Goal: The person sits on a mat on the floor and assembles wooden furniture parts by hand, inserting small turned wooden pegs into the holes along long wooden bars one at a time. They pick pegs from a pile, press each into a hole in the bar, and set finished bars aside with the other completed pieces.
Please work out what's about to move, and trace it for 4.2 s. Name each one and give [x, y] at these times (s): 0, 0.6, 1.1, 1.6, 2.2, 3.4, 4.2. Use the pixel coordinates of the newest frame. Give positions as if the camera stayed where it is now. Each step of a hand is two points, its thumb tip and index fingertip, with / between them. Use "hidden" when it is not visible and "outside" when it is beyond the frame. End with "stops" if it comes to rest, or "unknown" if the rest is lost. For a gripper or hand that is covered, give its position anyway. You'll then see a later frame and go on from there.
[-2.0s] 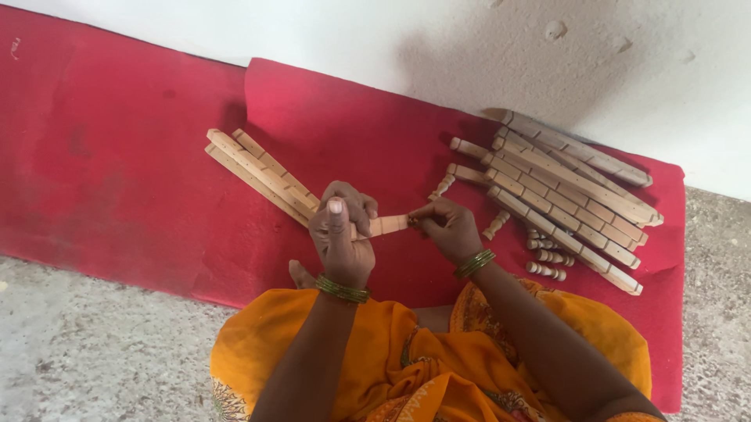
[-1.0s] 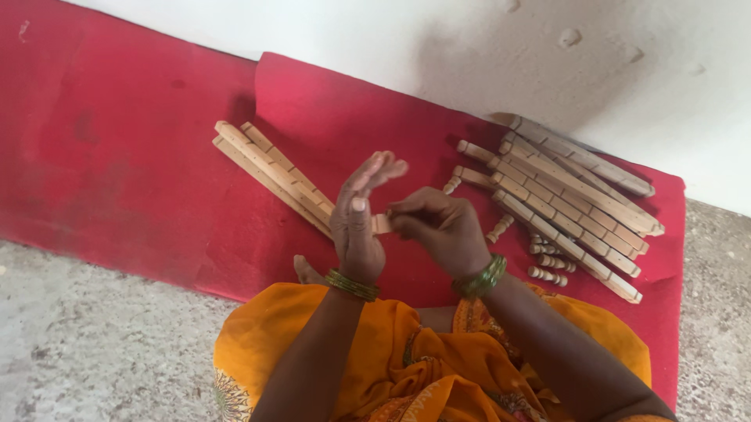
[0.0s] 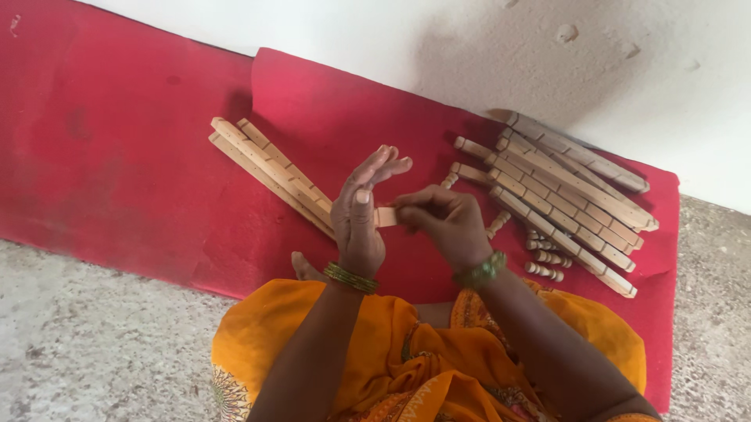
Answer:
small crumpled reddish-brown sandpaper piece: [397, 212] [414, 208] [430, 208] [381, 217] [423, 209] [418, 214] [410, 219]
left hand: [363, 189]/[384, 150] [332, 182]/[353, 145] [342, 186]/[365, 149] [358, 195]/[378, 154] [339, 188]/[362, 149] [325, 185]/[343, 165] [332, 210]/[355, 178]
right hand: [407, 212]/[403, 207] [420, 211]/[416, 205] [430, 208]/[428, 202] [392, 222]/[388, 214] [429, 209]/[427, 205] [419, 213]/[416, 209] [418, 220]/[414, 217]

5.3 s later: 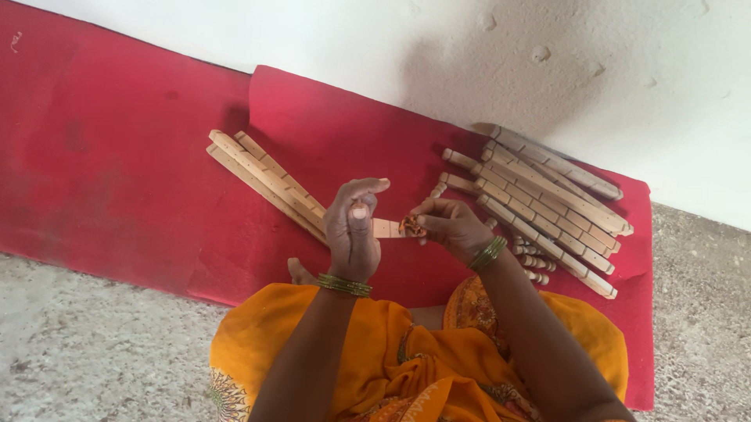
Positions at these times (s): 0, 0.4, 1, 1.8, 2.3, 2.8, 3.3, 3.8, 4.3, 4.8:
long grooved wooden bar: [384, 229] [386, 230] [383, 228] [375, 229] [380, 228] [378, 226] [376, 224] [368, 218] [374, 222] [379, 230]
small crumpled reddish-brown sandpaper piece: [412, 226] [406, 226] [418, 233] [385, 225] [421, 231] [379, 225] [421, 232] [421, 227] [414, 222] [385, 225]
left hand: [359, 204]/[383, 186] [359, 206]/[383, 187] [355, 203]/[379, 184] [350, 207]/[375, 189] [350, 208]/[373, 190] [360, 209]/[384, 190] [342, 193]/[362, 179] [342, 193]/[325, 161] [354, 200]/[374, 182] [366, 205]/[386, 189]
right hand: [420, 218]/[413, 217] [410, 222]/[403, 218] [422, 228]/[418, 225] [391, 223]/[388, 218] [425, 228]/[423, 228] [391, 230]/[388, 225] [424, 231]/[421, 229] [425, 221]/[424, 219] [418, 220]/[415, 216] [396, 228]/[394, 222]

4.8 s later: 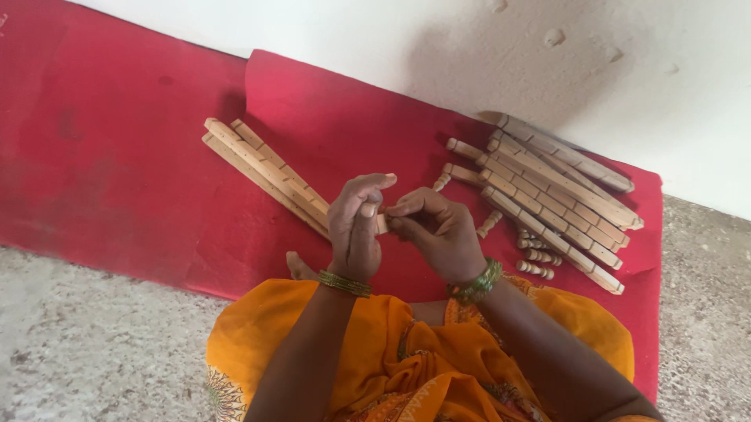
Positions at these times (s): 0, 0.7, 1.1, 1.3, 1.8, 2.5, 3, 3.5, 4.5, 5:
long grooved wooden bar: [380, 224] [379, 223] [376, 219] [376, 220] [375, 219] [370, 199] [372, 210] [382, 216] [390, 214] [374, 210]
small crumpled reddish-brown sandpaper piece: [387, 218] [420, 214] [381, 214] [382, 214] [418, 216] [434, 213] [419, 214] [391, 212] [399, 211] [412, 209]
left hand: [367, 198]/[388, 180] [356, 203]/[379, 188] [365, 196]/[386, 179] [363, 195]/[385, 180] [350, 198]/[370, 183] [317, 178]/[350, 154] [339, 184]/[376, 192] [363, 191]/[392, 172] [376, 193]/[398, 162] [347, 186]/[369, 160]
right hand: [399, 221]/[396, 215] [423, 214]/[422, 211] [396, 218]/[393, 212] [392, 219]/[390, 212] [420, 216]/[419, 211] [441, 209]/[436, 208] [425, 211]/[421, 209] [402, 213]/[397, 206] [409, 212]/[405, 206] [414, 204]/[411, 201]

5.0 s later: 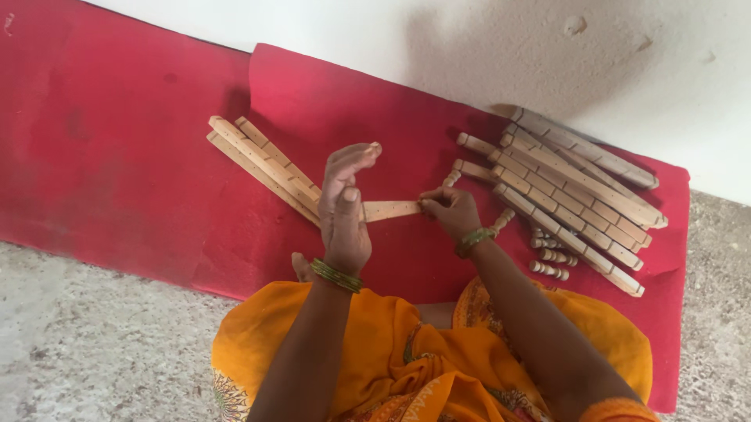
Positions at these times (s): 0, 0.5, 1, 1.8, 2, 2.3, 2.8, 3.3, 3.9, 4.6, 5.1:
long grooved wooden bar: [379, 211] [389, 206] [382, 202] [385, 223] [386, 225] [386, 224] [386, 224] [377, 215] [382, 220] [396, 220] [398, 223]
small crumpled reddish-brown sandpaper piece: [421, 204] [429, 202] [429, 201] [424, 219] [426, 215] [422, 218] [425, 219] [437, 214] [398, 214] [437, 207] [412, 210]
left hand: [350, 187]/[374, 158] [347, 214]/[390, 170] [348, 209]/[369, 150] [308, 214]/[363, 191] [315, 210]/[364, 195] [315, 205]/[362, 191] [320, 205]/[365, 190] [310, 172]/[344, 164] [353, 179]/[378, 162] [371, 181]/[393, 161] [379, 187]/[400, 166]
right hand: [424, 199]/[420, 196] [432, 213]/[428, 197] [432, 208]/[430, 199] [432, 220]/[428, 213] [429, 220]/[427, 194] [426, 217]/[419, 210] [428, 219]/[426, 215] [439, 211]/[438, 205] [407, 213]/[401, 208] [441, 203]/[442, 199] [416, 208]/[413, 202]

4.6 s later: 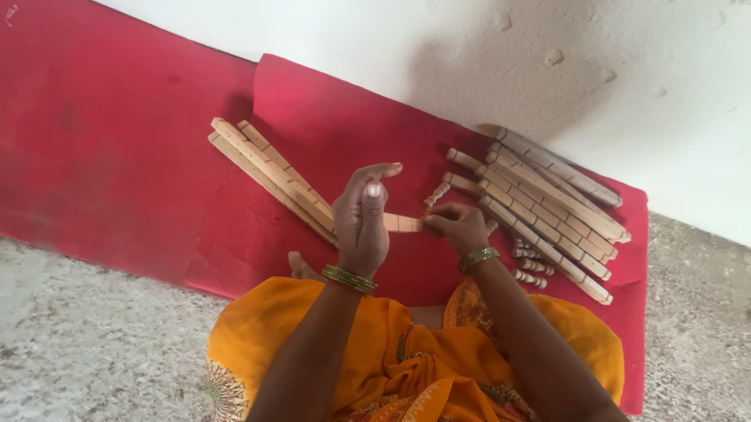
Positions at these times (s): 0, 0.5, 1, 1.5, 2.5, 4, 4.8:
long grooved wooden bar: [394, 223] [396, 226] [401, 225] [393, 222] [398, 223] [393, 200] [388, 199]
small crumpled reddish-brown sandpaper piece: [425, 219] [404, 219] [441, 231] [394, 216] [434, 224] [442, 217] [432, 195]
left hand: [373, 185]/[393, 168] [381, 191]/[399, 174] [380, 195]/[399, 184] [385, 188]/[404, 175] [378, 190]/[399, 176] [408, 198]/[384, 159] [393, 209]/[389, 189]
right hand: [429, 216]/[430, 213] [408, 217]/[406, 212] [441, 229]/[441, 226] [407, 219]/[403, 210] [433, 218]/[432, 216] [451, 210]/[447, 209] [441, 198]/[439, 196]

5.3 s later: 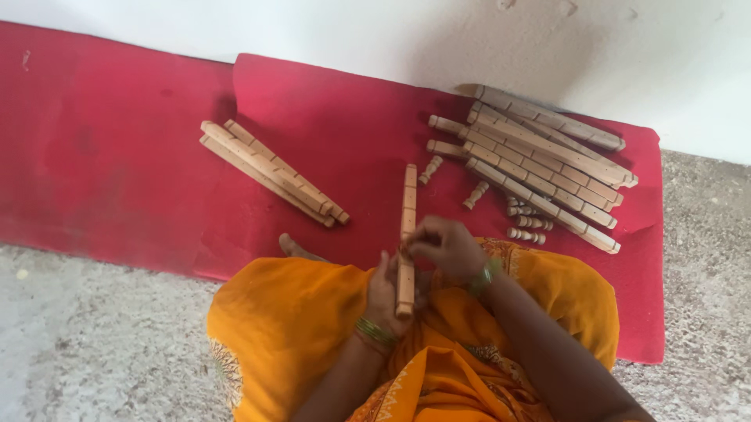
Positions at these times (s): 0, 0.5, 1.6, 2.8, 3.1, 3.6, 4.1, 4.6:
long grooved wooden bar: [407, 237] [420, 228] [427, 225] [424, 224] [430, 227] [423, 223] [412, 221] [409, 224]
small crumpled reddish-brown sandpaper piece: [405, 249] [413, 263] [417, 239] [416, 205] [422, 252] [422, 203] [390, 227] hidden
left hand: [386, 251]/[409, 254] [407, 248]/[431, 257] [417, 244]/[434, 246] [414, 245]/[428, 235] [421, 245]/[436, 241] [410, 240]/[425, 233] [392, 235]/[403, 229] [393, 241]/[404, 235]
right hand: [411, 247]/[409, 246] [419, 261]/[420, 262] [421, 238]/[423, 241] [417, 205]/[416, 205] [425, 258]/[426, 260] [425, 204]/[425, 201] [402, 225]/[395, 224] [380, 243]/[371, 233]

